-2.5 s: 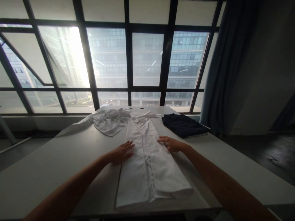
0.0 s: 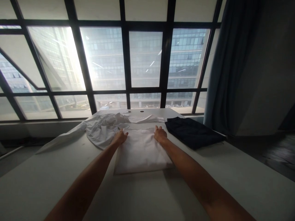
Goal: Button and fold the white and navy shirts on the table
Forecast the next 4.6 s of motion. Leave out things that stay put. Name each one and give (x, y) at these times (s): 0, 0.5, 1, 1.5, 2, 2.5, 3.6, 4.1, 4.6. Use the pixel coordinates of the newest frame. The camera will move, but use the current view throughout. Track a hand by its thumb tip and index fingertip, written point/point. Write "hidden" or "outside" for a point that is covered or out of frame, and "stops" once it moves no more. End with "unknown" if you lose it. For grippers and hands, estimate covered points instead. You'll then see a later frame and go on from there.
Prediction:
white folded shirt: (141, 150) (143, 151) (146, 157) (142, 162) (138, 167) (145, 173) (126, 171) (135, 171) (145, 174)
left hand: (131, 130)/(125, 129) (143, 159)/(140, 149) (136, 163)/(135, 154) (138, 183)/(142, 167) (152, 203)/(159, 184) (128, 162)/(127, 151) (147, 174)/(143, 166) (124, 162)/(120, 163) (129, 164)/(128, 163)
right hand: (155, 132)/(156, 127) (145, 150)/(149, 143) (141, 172)/(141, 156) (155, 152)/(153, 144) (152, 155)/(151, 146) (144, 153)/(147, 143) unknown

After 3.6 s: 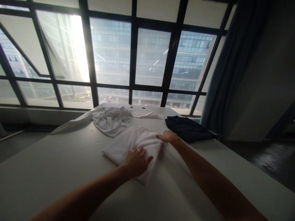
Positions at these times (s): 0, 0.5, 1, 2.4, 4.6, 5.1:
white folded shirt: (136, 149) (142, 152) (150, 154) hidden (191, 127) (191, 127)
white long-sleeved button shirt: (111, 120) (111, 120) (111, 120) (111, 120) (124, 155) (135, 152)
left hand: (151, 154)/(146, 150) (131, 146)/(127, 146) (135, 148)/(133, 147) (137, 136)/(137, 134) (106, 135)/(102, 130) (127, 130)/(123, 127)

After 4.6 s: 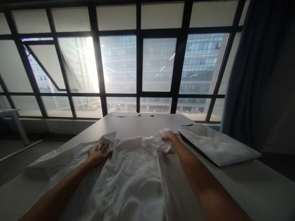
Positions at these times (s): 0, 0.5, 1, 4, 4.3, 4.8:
white long-sleeved button shirt: (131, 175) (145, 172) (162, 173) (156, 167) stops
left hand: (111, 151)/(107, 145) (134, 145)/(130, 141) (113, 139)/(112, 141) (123, 130)/(122, 129) (148, 131)/(147, 123) (145, 125)/(145, 125)

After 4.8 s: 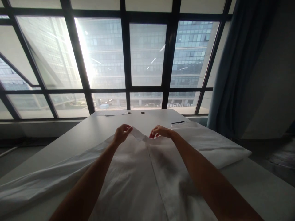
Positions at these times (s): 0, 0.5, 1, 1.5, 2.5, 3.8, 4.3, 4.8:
white long-sleeved button shirt: (147, 175) (147, 177) (148, 177) (148, 176) (147, 173) (146, 168) (148, 170) (149, 171)
left hand: (131, 129)/(131, 128) (132, 137)/(133, 138) (131, 133)/(133, 135) (133, 133)/(131, 132) (138, 139)/(135, 135) (140, 132)/(140, 132) (151, 129)/(150, 129) (153, 129)/(151, 132)
right hand: (151, 134)/(150, 137) (154, 142)/(147, 139) (154, 140)/(151, 137) (152, 134)/(155, 128) (150, 132)/(151, 130) (149, 128)/(150, 125) (154, 128)/(150, 125) (155, 127)/(152, 126)

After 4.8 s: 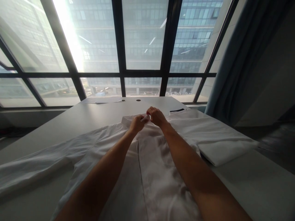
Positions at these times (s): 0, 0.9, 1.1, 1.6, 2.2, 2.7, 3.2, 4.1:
white long-sleeved button shirt: (142, 165) (140, 163) (140, 163) (139, 163) (138, 163) (138, 162) (129, 164) (131, 166)
left hand: (148, 119)/(146, 121) (129, 123)/(129, 121) (129, 126)/(129, 121) (130, 127)/(129, 121) (103, 132)/(103, 126) (89, 135)/(89, 130) (94, 133)/(93, 128) (129, 137)/(130, 132)
right hand: (151, 115)/(147, 115) (149, 116)/(150, 115) (143, 124)/(143, 121) (139, 125)/(141, 120) (153, 124)/(154, 124) (165, 120)/(165, 118) (142, 132)/(146, 126) (130, 136)/(134, 138)

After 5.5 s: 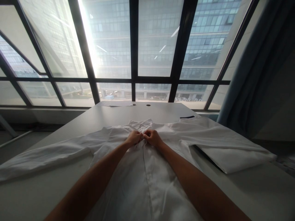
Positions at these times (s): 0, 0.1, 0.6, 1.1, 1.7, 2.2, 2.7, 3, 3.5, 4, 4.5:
white long-sleeved button shirt: (144, 166) (144, 165) (144, 165) (144, 166) (144, 165) (144, 165) (145, 163) (145, 161) (145, 168) (147, 182) (143, 182)
left hand: (142, 134)/(141, 139) (142, 135)/(141, 139) (142, 132)/(143, 138) (142, 134)/(142, 138) (141, 136)/(142, 136) (141, 134)/(141, 130) (143, 133)/(142, 127) (143, 131)/(140, 125) (142, 140)/(142, 134) (147, 167)/(149, 156) (148, 185)/(149, 169)
right hand: (144, 135)/(144, 137) (143, 135)/(144, 137) (143, 136)/(143, 137) (142, 137)/(142, 137) (143, 136)/(143, 138) (143, 134)/(145, 137) (147, 131)/(151, 127) (147, 129)/(152, 123) (145, 136)/(146, 135) (146, 162)/(145, 155) (150, 176)/(149, 170)

